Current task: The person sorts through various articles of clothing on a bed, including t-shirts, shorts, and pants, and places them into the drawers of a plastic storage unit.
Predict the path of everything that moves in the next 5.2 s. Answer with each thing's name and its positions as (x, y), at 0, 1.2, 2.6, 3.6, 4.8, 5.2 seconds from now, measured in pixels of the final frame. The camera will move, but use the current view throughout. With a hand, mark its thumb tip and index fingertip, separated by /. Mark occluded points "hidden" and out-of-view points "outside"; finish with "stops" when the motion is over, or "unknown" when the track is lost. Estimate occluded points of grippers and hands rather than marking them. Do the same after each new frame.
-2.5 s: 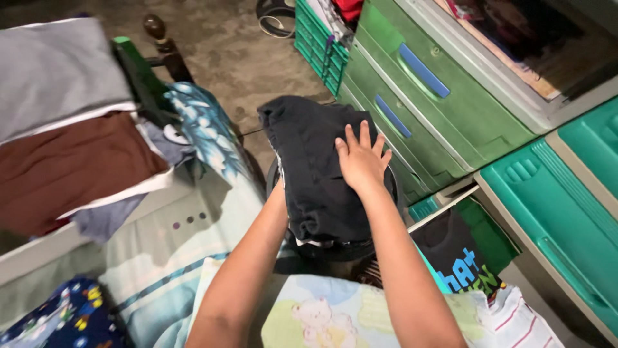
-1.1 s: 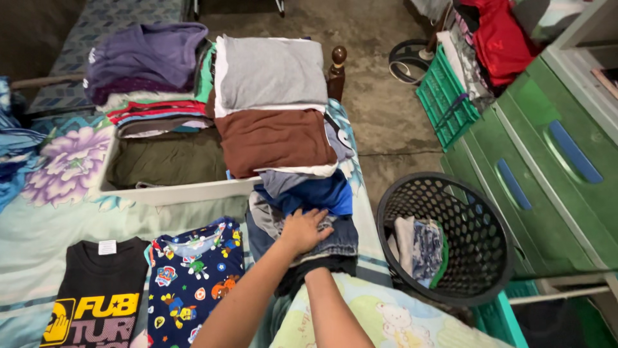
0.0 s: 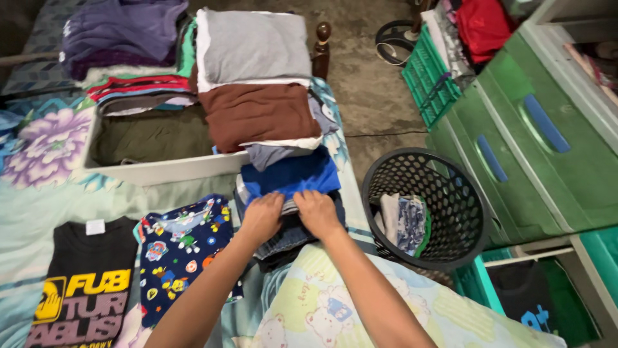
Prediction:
stack of folded black, denim and grey shorts: (290, 215) (281, 257) stops
folded navy, green and white shorts: (425, 232) (419, 229) (540, 174) outside (282, 314) (195, 260)
stack of folded grey, khaki and light blue shorts: (414, 227) (407, 229) (464, 196) outside outside outside
folded blue camouflage shorts: (402, 224) (393, 226) (464, 214) outside hidden outside
left hand: (280, 220)/(281, 193) (392, 217)/(371, 212) (471, 248)/(472, 216) outside/(318, 325) (273, 286)/(299, 285) (199, 239)/(221, 230)
right hand: (301, 207)/(299, 197) (401, 222)/(430, 221) (507, 241)/(522, 173) outside outside outside

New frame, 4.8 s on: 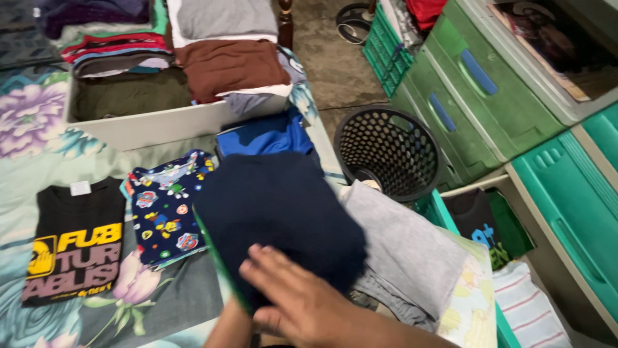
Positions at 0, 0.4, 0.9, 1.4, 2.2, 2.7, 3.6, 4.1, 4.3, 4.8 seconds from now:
folded navy, green and white shorts: (275, 222) (193, 208) (203, 220) (163, 335) (160, 321) stops
stack of folded grey, khaki and light blue shorts: (406, 253) (406, 253) (406, 253) (373, 256) (399, 273) (400, 259) (405, 257) (403, 234) (293, 222) (167, 335)
folded blue camouflage shorts: hidden (346, 308) (346, 308) (346, 308) (346, 308) (346, 308) (346, 308) (351, 290) (362, 276) (362, 276)
left hand: (264, 227)/(286, 223) (194, 196)/(213, 189) (172, 238)/(186, 233) outside (370, 267)/(382, 255) (336, 244)/(326, 219) (356, 269)/(339, 268) (342, 243)/(357, 255) (249, 247)/(266, 249) outside/(31, 344)
right hand: (259, 316)/(250, 267) (313, 260)/(300, 243) (336, 261)/(323, 250) (387, 224)/(385, 208) (433, 305)/(437, 278) (350, 300)/(366, 249) (358, 298)/(380, 254) (403, 244)/(405, 225) (278, 289)/(259, 243) (249, 296)/(232, 268)

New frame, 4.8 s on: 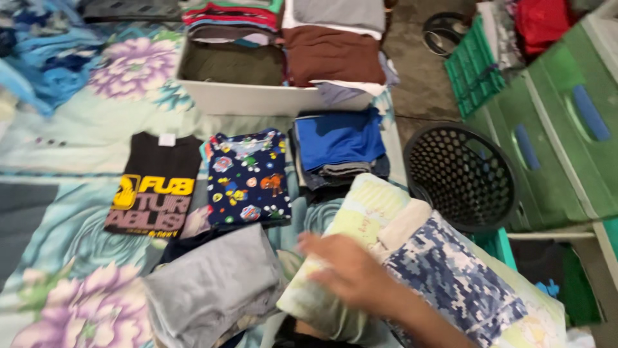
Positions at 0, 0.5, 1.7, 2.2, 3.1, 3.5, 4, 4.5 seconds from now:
stack of folded grey, khaki and light blue shorts: (214, 288) (235, 274) stops
folded blue camouflage shorts: (452, 276) (429, 290) (459, 307) (553, 314) (595, 301) (589, 304) (545, 296) (552, 295)
left hand: (104, 264)/(111, 261) (338, 306)/(342, 308) (411, 242)/(373, 242) (490, 281)/(485, 263) (566, 259)/(584, 260) (568, 270)/(585, 266) (558, 261)/(536, 255) (564, 289)/(567, 274)
right hand: (315, 275)/(305, 244) (449, 257)/(450, 248) outside (546, 336)/(539, 304) (584, 332)/(590, 327) (565, 331)/(580, 329) (559, 325)/(553, 326) (576, 327)/(580, 328)

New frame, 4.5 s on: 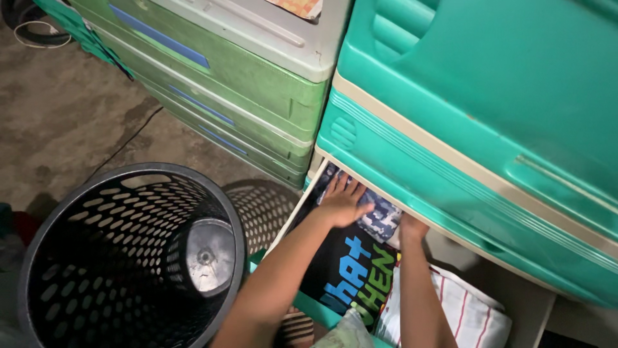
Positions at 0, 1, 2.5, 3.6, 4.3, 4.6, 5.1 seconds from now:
left hand: (370, 208)/(364, 181) (338, 264)/(342, 235) outside outside outside outside outside
right hand: (412, 203)/(415, 198) (344, 224)/(359, 213) outside outside outside outside outside

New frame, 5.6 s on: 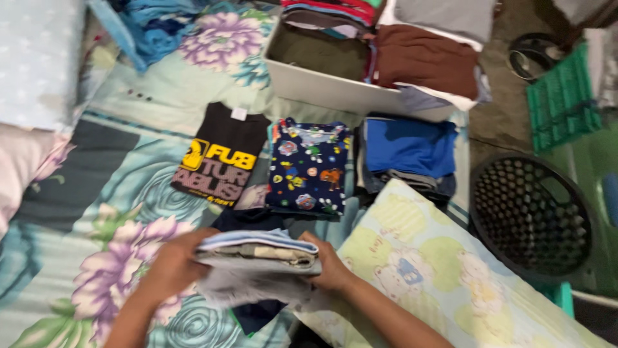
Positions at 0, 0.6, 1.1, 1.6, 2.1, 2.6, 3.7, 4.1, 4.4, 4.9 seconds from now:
stack of folded grey, khaki and light blue shorts: (259, 266) (563, 197) outside (509, 330) (500, 323) outside outside outside outside outside
left hand: (206, 268)/(217, 232) (444, 143)/(447, 45) outside (484, 265)/(474, 227) (478, 301)/(471, 305) outside outside outside outside outside
right hand: (296, 274)/(295, 249) outside outside outside (523, 344)/(500, 333) outside outside outside outside outside

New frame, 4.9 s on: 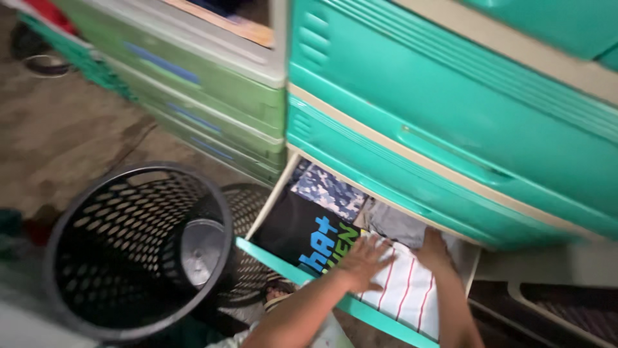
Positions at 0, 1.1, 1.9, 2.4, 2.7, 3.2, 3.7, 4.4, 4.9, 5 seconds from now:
stack of folded grey, khaki and light blue shorts: (401, 226) hidden hidden hidden (369, 275) stops
left hand: (381, 292)/(396, 256) outside outside outside outside outside outside outside outside unknown
right hand: (409, 249)/(423, 222) outside outside outside outside outside outside outside outside outside

